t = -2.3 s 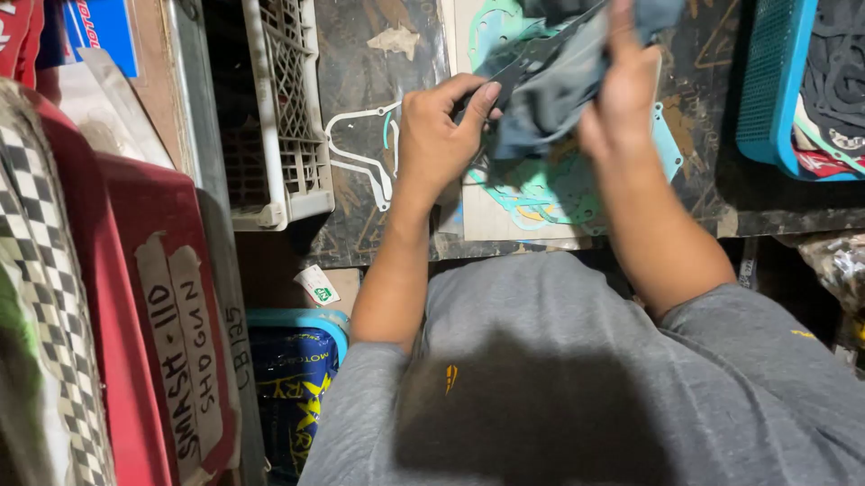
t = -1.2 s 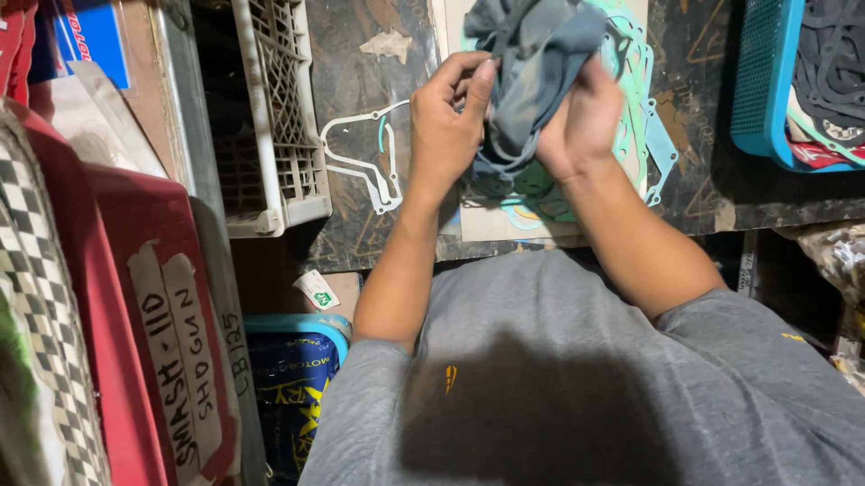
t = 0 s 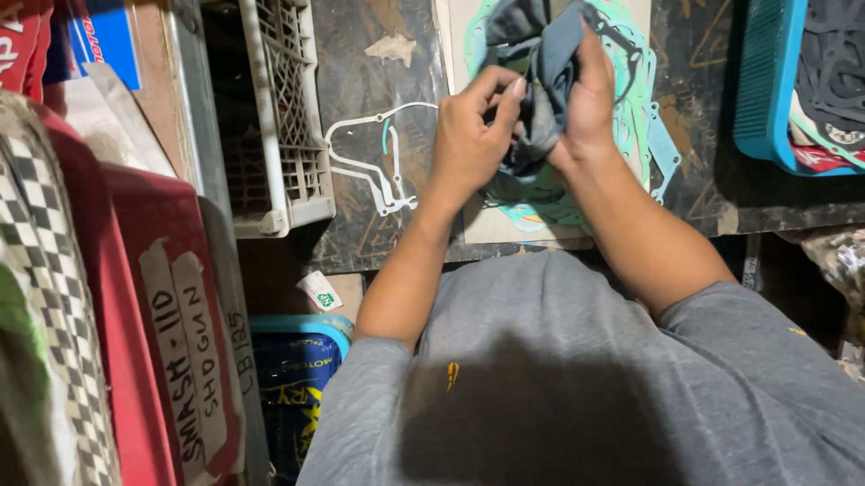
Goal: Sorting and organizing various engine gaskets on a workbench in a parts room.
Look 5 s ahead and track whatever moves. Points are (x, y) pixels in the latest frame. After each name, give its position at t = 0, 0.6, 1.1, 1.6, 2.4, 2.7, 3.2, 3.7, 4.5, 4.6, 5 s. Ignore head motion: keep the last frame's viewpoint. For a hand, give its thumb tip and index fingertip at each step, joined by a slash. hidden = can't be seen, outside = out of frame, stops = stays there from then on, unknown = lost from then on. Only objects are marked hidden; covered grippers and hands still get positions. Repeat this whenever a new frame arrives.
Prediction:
blue-gray cloth rag: (538, 74) (608, 90) (593, 86) (544, 130) (555, 127) (556, 124) (552, 121) (545, 131) (542, 122) stops
black ring-shaped gasket: (561, 81) (501, 109) (482, 162) (483, 152) (488, 129) (488, 142) (500, 140) (511, 155) (514, 137) stops
left hand: (517, 92)/(520, 92) (471, 59)/(475, 48) (482, 88)/(481, 85) (497, 80)/(493, 85) (499, 45)/(489, 26) (515, 65)/(499, 68) (485, 49)/(476, 63) (506, 57)/(495, 63) (490, 50)/(485, 63) (487, 52)/(485, 65) (514, 67)/(512, 40)
right hand: (582, 33)/(550, 37) (652, 75)/(661, 40) (634, 35)/outside (534, 97)/(534, 86) (546, 101)/(548, 95) (550, 99)/(552, 94) (556, 87)/(556, 84) (548, 104)/(547, 97) (555, 105)/(553, 100) (556, 107)/(554, 103) (557, 114)/(560, 110)

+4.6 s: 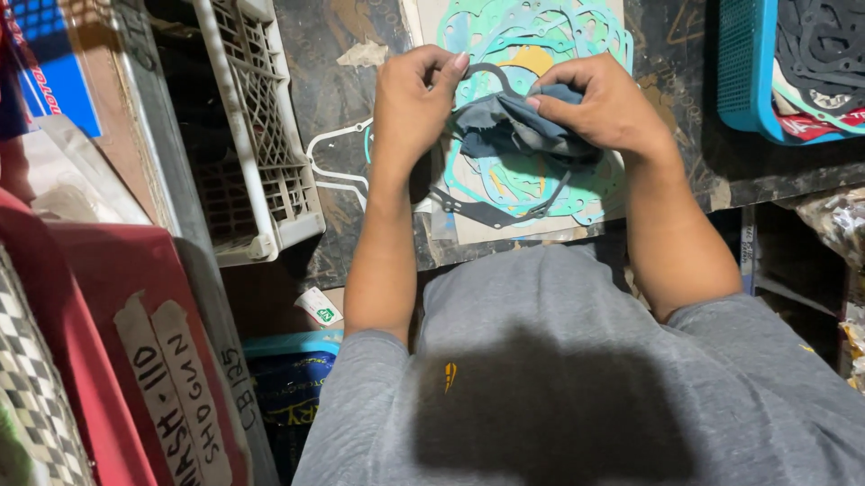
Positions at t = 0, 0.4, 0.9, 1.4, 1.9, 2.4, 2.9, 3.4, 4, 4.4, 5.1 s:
blue-gray cloth rag: (524, 126) (528, 125) (533, 123) (541, 118) (518, 124) (535, 115) (521, 127) (521, 129) (523, 125) (543, 130) (541, 124)
black ring-shaped gasket: (497, 146) (496, 145) (483, 137) (459, 137) (453, 113) (472, 142) (477, 140) (480, 119) (506, 139) (482, 131) (462, 136)
left hand: (461, 63)/(460, 75) (489, 75)/(484, 49) (472, 78)/(463, 81) (498, 81)/(494, 79) (447, 43)/(445, 48) (490, 51)/(471, 8) (463, 43)/(459, 58) (429, 34)/(425, 47) (470, 59)/(463, 61) (427, 59)/(426, 68) (479, 71)/(464, 81)
right hand: (537, 108)/(535, 103) (539, 115)/(542, 111) (551, 101)/(553, 95) (539, 103)/(539, 92) (533, 105)/(533, 97) (540, 75)/(538, 73) (522, 96)/(526, 94) (525, 102)/(522, 93) (514, 102)/(519, 102) (547, 111)/(547, 105) (547, 98)/(548, 90)

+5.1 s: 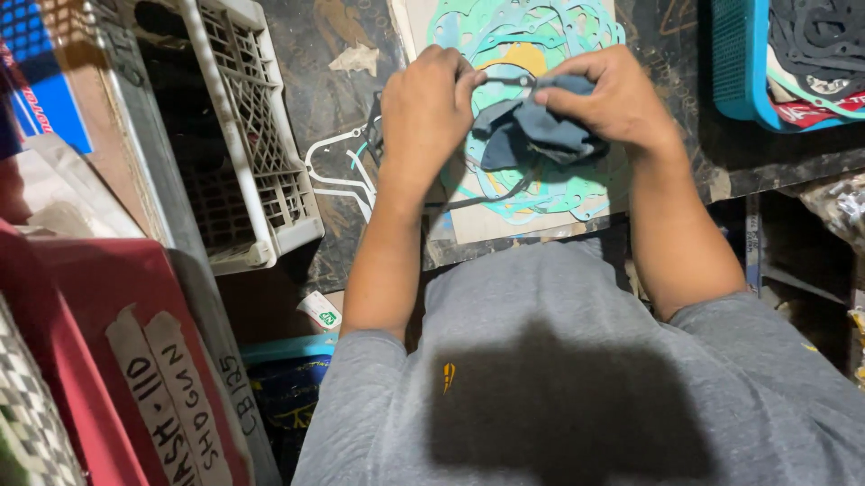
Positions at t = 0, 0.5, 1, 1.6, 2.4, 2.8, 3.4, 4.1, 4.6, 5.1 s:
blue-gray cloth rag: (538, 126) (541, 113) (536, 124) (533, 133) (600, 121) (734, 26) (734, 26) (648, 51) (657, 50) (636, 67)
black ring-shaped gasket: (459, 138) (484, 136) (494, 143) (482, 109) (580, 73) (711, 53) hidden hidden hidden hidden
light blue crankcase gasket: hidden hidden hidden hidden hidden hidden hidden (538, 110) (538, 110) (518, 116)
left hand: (476, 73)/(460, 83) (504, 79)/(493, 64) (475, 56)/(476, 65) (410, 37)/(421, 43) (507, 54)/(501, 63) (671, 19)/outside outside (540, 82)/(527, 52) (469, 99)/(448, 100) (457, 103)/(439, 79)
right hand: (543, 100)/(544, 91) (547, 80)/(546, 72) (543, 94)/(542, 88) (533, 114)/(533, 107) (653, 69)/(637, 72) (844, 35)/outside unknown

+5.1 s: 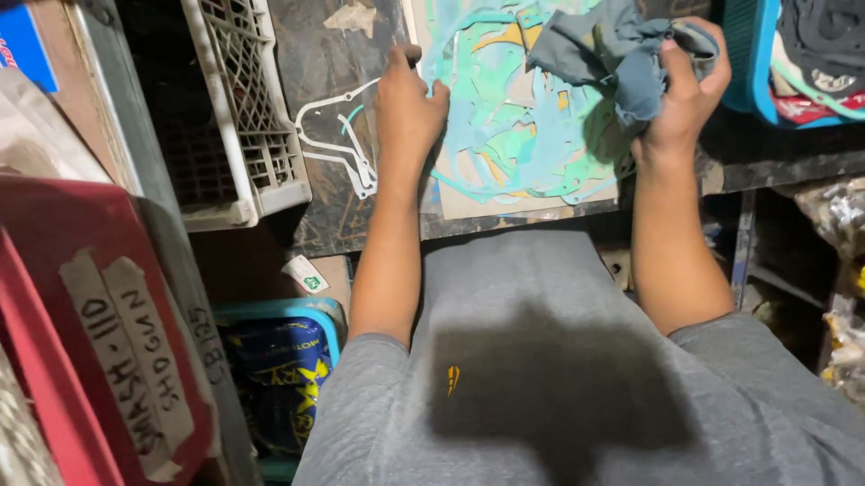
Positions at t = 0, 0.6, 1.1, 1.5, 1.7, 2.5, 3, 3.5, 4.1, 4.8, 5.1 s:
blue-gray cloth rag: (622, 57) (659, 44) (625, 65) (539, 116) (567, 68) (577, 50) (610, 50) (591, 57) (565, 67) (588, 75) (600, 67)
light blue crankcase gasket: (503, 101) (508, 92) (507, 94) (534, 78) (541, 72) (529, 73) (520, 72) (551, 93) (535, 107) (522, 100) (501, 87)
left hand: (435, 84)/(416, 57) (452, 66)/(443, 46) (456, 56)/(449, 33) (506, 59)/(505, 31) (516, 90)/(511, 76) (515, 84)/(512, 78) (488, 80)/(487, 69) (513, 86)/(505, 80) (530, 83)/(524, 64) (472, 54)/(473, 48) (444, 40)/(440, 31)
right hand: (673, 47)/(681, 25) (721, 29)/(720, 1) (643, 62)/(626, 42) (528, 122)/(527, 79) (572, 61)/(584, 35) (586, 37)/(575, 24) (614, 31)/outside unknown

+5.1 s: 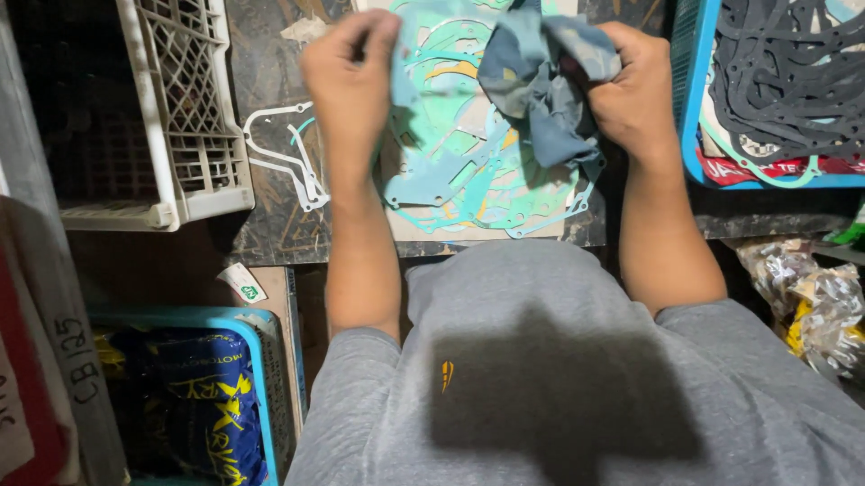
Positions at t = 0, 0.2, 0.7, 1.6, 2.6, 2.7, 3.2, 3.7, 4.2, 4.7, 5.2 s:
blue-gray cloth rag: (547, 84) (548, 82) (542, 82) (550, 70) (504, 112) (506, 108) (520, 103) (542, 74) (505, 87) (556, 76) (482, 96)
light blue crankcase gasket: (459, 101) (423, 87) (395, 57) (427, 108) (419, 87) (417, 95) (423, 81) (402, 83) (391, 72) (417, 78) (429, 79)
left hand: (391, 29)/(389, 20) (336, 4)/(344, 5) (389, 93)/(327, 48) (448, 161)/(448, 134) (470, 135)/(458, 107) (471, 140)/(460, 110) (462, 147)/(449, 116) (438, 140)/(421, 109) (413, 141)/(408, 102) (459, 121)/(461, 117) (467, 131)/(472, 125)
right hand: (580, 72)/(574, 47) (587, 60)/(576, 45) (606, 51)/(554, 32) (596, 72)/(569, 56) (512, 112)/(502, 104) (512, 107)/(503, 105) (533, 89)/(536, 85) (559, 72)/(536, 63) (516, 74)/(494, 74) (575, 75)/(558, 71) (502, 108)/(499, 89)

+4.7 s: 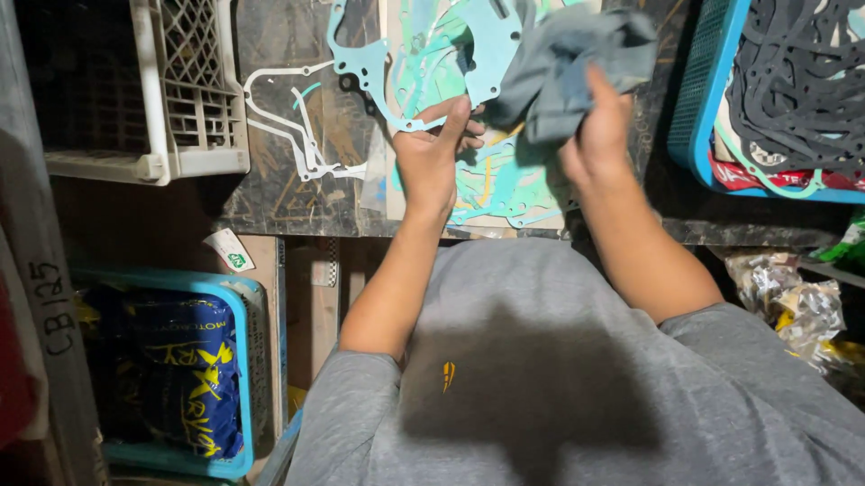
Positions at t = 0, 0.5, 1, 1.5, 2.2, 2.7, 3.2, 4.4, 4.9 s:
blue-gray cloth rag: (570, 70) (492, 84) (502, 84) (518, 71) (488, 98) (505, 68) (561, 21) (588, 9) (588, 9)
light blue crankcase gasket: (426, 57) (438, 60) (446, 61) (436, 56) (462, 59) (451, 65) (409, 62) (475, 58) (594, 50)
left hand: (465, 107)/(468, 103) (473, 119)/(479, 113) (484, 131)/(489, 132) (465, 135)/(463, 136) (461, 118)/(459, 131) (445, 131)/(447, 138) (410, 113)/(419, 128) (413, 84)/(381, 36) (514, 49)/outside
right hand: (590, 71)/(573, 65) (512, 98)/(511, 78) (538, 103)/(533, 79) (554, 75)/(561, 38) (506, 120)/(501, 96) (527, 83)/(528, 61) (574, 32)/outside (536, 87)/(541, 54) (642, 98)/(691, 36)

